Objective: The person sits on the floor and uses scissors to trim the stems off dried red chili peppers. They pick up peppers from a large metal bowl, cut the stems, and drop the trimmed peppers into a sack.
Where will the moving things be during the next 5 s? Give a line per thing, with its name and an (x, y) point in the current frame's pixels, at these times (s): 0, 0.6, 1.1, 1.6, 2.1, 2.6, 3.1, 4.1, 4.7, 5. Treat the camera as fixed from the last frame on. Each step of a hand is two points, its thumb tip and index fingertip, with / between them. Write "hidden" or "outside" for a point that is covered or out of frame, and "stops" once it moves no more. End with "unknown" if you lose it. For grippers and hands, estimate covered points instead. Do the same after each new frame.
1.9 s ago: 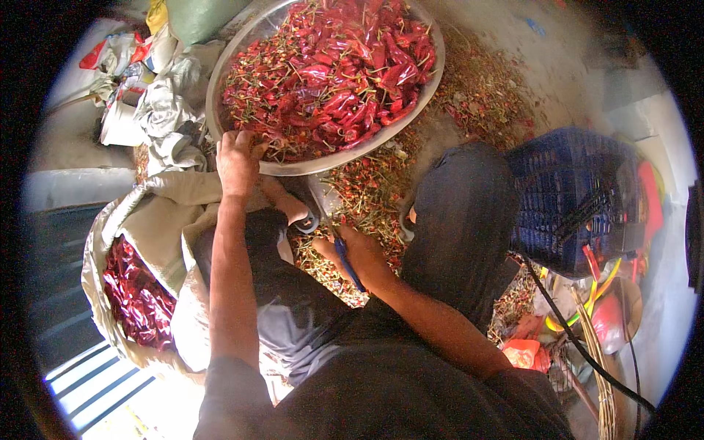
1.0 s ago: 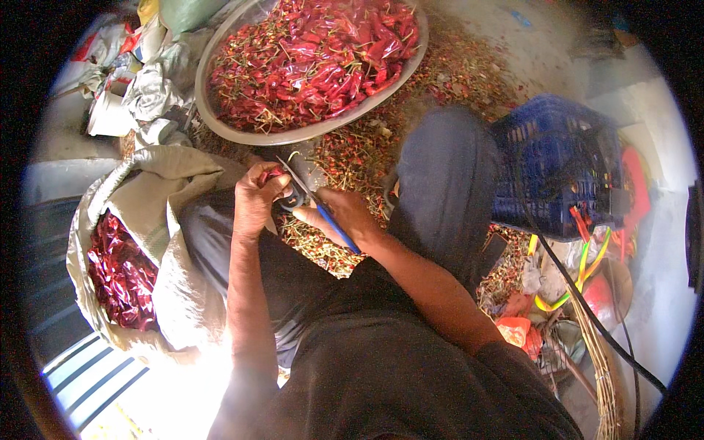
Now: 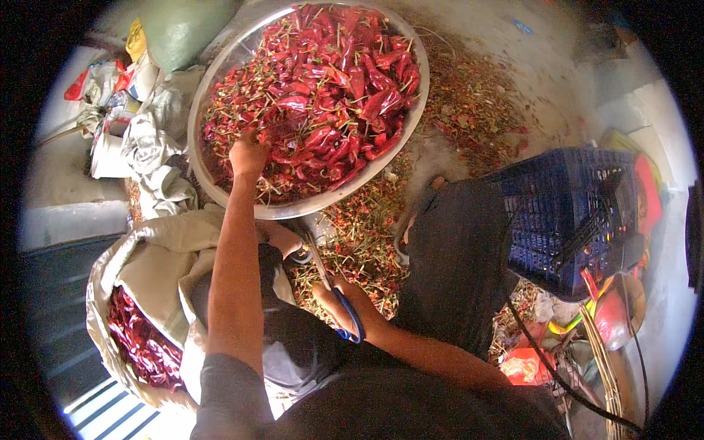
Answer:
blue-handled scissors: (331, 290) (330, 277) (321, 276) (324, 281) (322, 275) (318, 278) (324, 289) (328, 295) (336, 295) (343, 303)
small handful of dried red chilies: (260, 136) (241, 185) (284, 260) (286, 263) (286, 266) (286, 285) (290, 299) (289, 306) (294, 304) (300, 315)
left hand: (265, 142)/(255, 131) (248, 187)/(245, 174) (294, 257)/(285, 241) (294, 258)/(289, 249) (288, 253)/(288, 244) (292, 263)/(290, 253) (295, 275)/(298, 267) (296, 282)/(297, 272) (303, 277)/(306, 273) (306, 295)/(305, 286)
right hand: (316, 291)/(327, 304) (310, 284)/(321, 285) (309, 292)/(332, 267) (314, 291)/(317, 294) (304, 295)/(331, 267) (311, 305)/(335, 270) (320, 314)/(338, 280) (323, 317)/(337, 278) (325, 307)/(347, 285) (324, 310)/(340, 294)

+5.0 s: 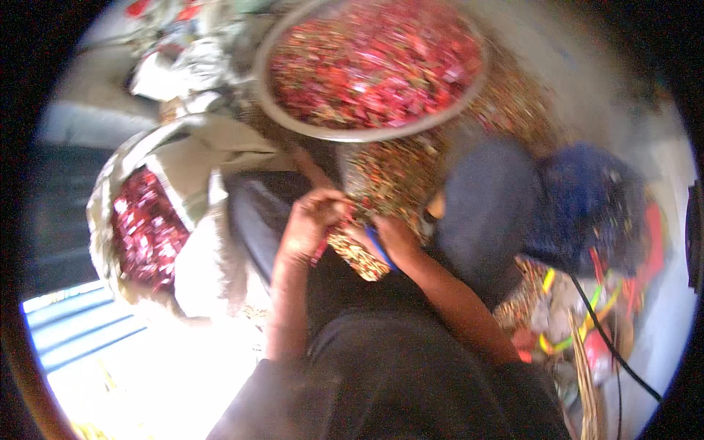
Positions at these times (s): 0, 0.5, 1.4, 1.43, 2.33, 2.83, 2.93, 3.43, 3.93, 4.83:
blue-handled scissors: (370, 232) (361, 232) (368, 226) (368, 227) (362, 227) (363, 228) (359, 226) (358, 226) (365, 200) (378, 204)
handful of dried red chili pieces: hidden hidden hidden hidden hidden hidden (333, 67) (327, 70) (331, 153) (307, 102)
left hand: (343, 205)/(344, 198) (106, 260)/(85, 224) (126, 336)/(114, 264) (123, 339)/(110, 267) (154, 236)/(160, 179) (328, 50)/(327, 48) (334, 73)/(331, 67) (327, 79)/(321, 74) (323, 151)/(325, 145) (310, 106)/(304, 102)
right hand: (351, 232)/(368, 225) (347, 235)/(371, 232) (364, 228)/(382, 228) (359, 231)/(378, 228) (346, 235)/(369, 234) (346, 225)/(365, 233) (342, 228)/(359, 239) (342, 225)/(360, 229) (348, 211)/(375, 201) (359, 203)/(378, 198)

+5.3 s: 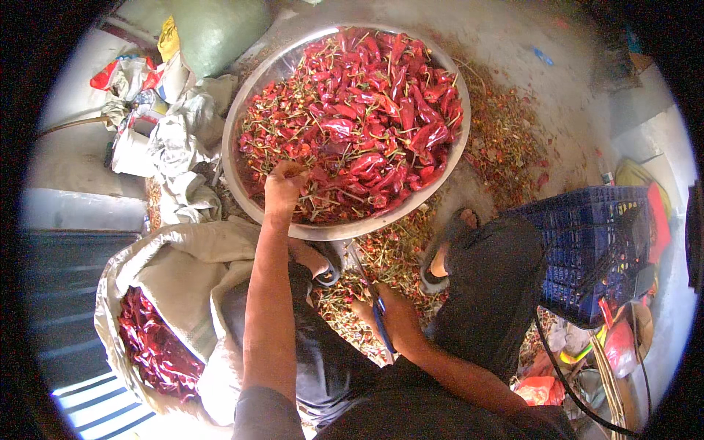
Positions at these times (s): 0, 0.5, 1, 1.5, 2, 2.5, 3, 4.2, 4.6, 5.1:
blue-handled scissors: (375, 300) (373, 303) (339, 199) (356, 136) (390, 119) (337, 154) (322, 165) (324, 175) (348, 115) (364, 259)
handful of dried red chili pieces: (297, 173) (285, 169) (272, 164) (272, 153) (267, 157) (262, 162) (268, 156) (272, 154) (249, 157) (253, 165)
left hand: (306, 170)/(304, 170) (297, 196)/(298, 189) (286, 161)/(277, 157) (279, 144)/(279, 146) (308, 152)/(305, 139) (252, 142)/(252, 129) (260, 146)/(261, 142) (291, 156)/(284, 144) (259, 145)/(255, 144) (266, 179)/(262, 179)
right hand: (353, 306)/(373, 299) (356, 312)/(375, 298) (315, 213)/(350, 204) (330, 139)/(355, 152) (370, 109)/(375, 138) (315, 171)/(348, 159) (313, 183)/(339, 153) (302, 191)/(329, 192) (353, 125)/(337, 152) (372, 281)/(380, 250)

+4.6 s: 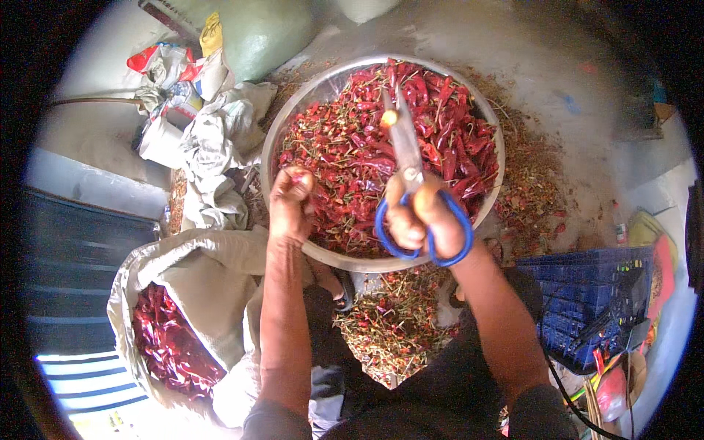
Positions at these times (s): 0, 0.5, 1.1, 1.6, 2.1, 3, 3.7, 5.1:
blue-handled scissors: (412, 178) (393, 295) (379, 246) (394, 202) (396, 196) (391, 202) (375, 227) (374, 304)
handful of dried red chili pieces: (298, 184) (299, 190) (300, 196) (307, 191) (313, 186) (317, 188) (329, 204) (314, 213)
left hand: (309, 173)/(305, 172) (303, 200)/(299, 198) (299, 182)/(300, 178) (315, 203)/(317, 197) (319, 183)/(320, 174) (323, 183)/(323, 180) (344, 207)/(345, 207) (319, 214)/(318, 203)
right hand: (418, 191)/(396, 208) (398, 316)/(408, 288) (369, 274)/(394, 241) (374, 217)/(404, 210) (373, 213)/(407, 207) (371, 222)/(403, 207) (362, 243)/(391, 223) (358, 326)/(384, 296)

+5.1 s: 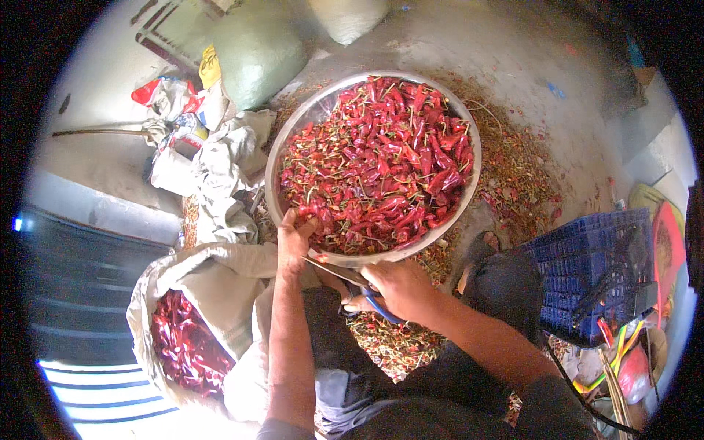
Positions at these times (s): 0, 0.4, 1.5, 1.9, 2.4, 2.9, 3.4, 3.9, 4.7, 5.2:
blue-handled scissors: (364, 287) (397, 340) (394, 335) (410, 315) (395, 330) (395, 331) (394, 336) (395, 327) (393, 317) (388, 330)
handful of dried red chili pieces: (311, 218) (334, 255) (363, 306) (344, 316) (189, 336) (169, 301) hidden hidden hidden hidden
few dried red chili peppers: hidden hidden hidden hidden hidden hidden hidden (323, 228) (365, 296) (363, 302)
left hand: (315, 218)/(314, 209) (340, 257)/(339, 251) (371, 307)/(372, 311) (354, 319)/(355, 317) (203, 338)/(195, 333) (198, 312)/(186, 304) (323, 234)/(335, 228) (322, 223)/(322, 213) (368, 296)/(368, 292) (359, 298)/(361, 294)
right hand: (351, 307)/(373, 279) (385, 344)/(392, 347) (381, 347)/(397, 341) (402, 316)/(400, 326) (378, 336)/(391, 338) (379, 334)/(388, 340) (377, 341)/(385, 340) (373, 337)/(389, 331) (382, 327)/(404, 313) (387, 334)/(381, 347)

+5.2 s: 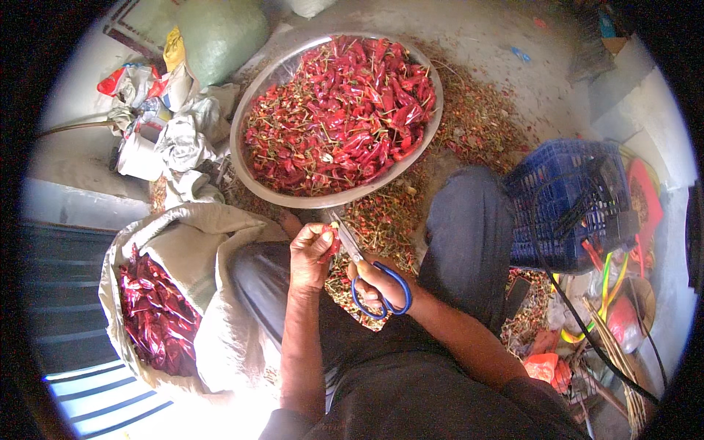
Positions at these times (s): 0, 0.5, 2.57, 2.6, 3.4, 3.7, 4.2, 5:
blue-handled scissors: (361, 261) (394, 230) (358, 260) (359, 261) (370, 266) (370, 272) (367, 274) (370, 266)
few dried red chili peppers: (332, 236) (292, 223) (323, 223) (325, 224) (315, 233) (316, 238) (334, 246) hidden
left hand: (328, 232)/(329, 229) (284, 218)/(284, 217) (322, 237)/(322, 231) (324, 238)/(324, 232) (321, 234)/(321, 231) (324, 239)/(324, 237) (343, 250)/(345, 249) (283, 171)/(279, 173)
right hand: (360, 264)/(356, 282) (399, 229)/(379, 244) (344, 284)/(369, 261) (345, 283)/(369, 260) (361, 284)/(380, 255) (358, 286)/(378, 261) (354, 283)/(369, 278) (357, 265)/(366, 280)

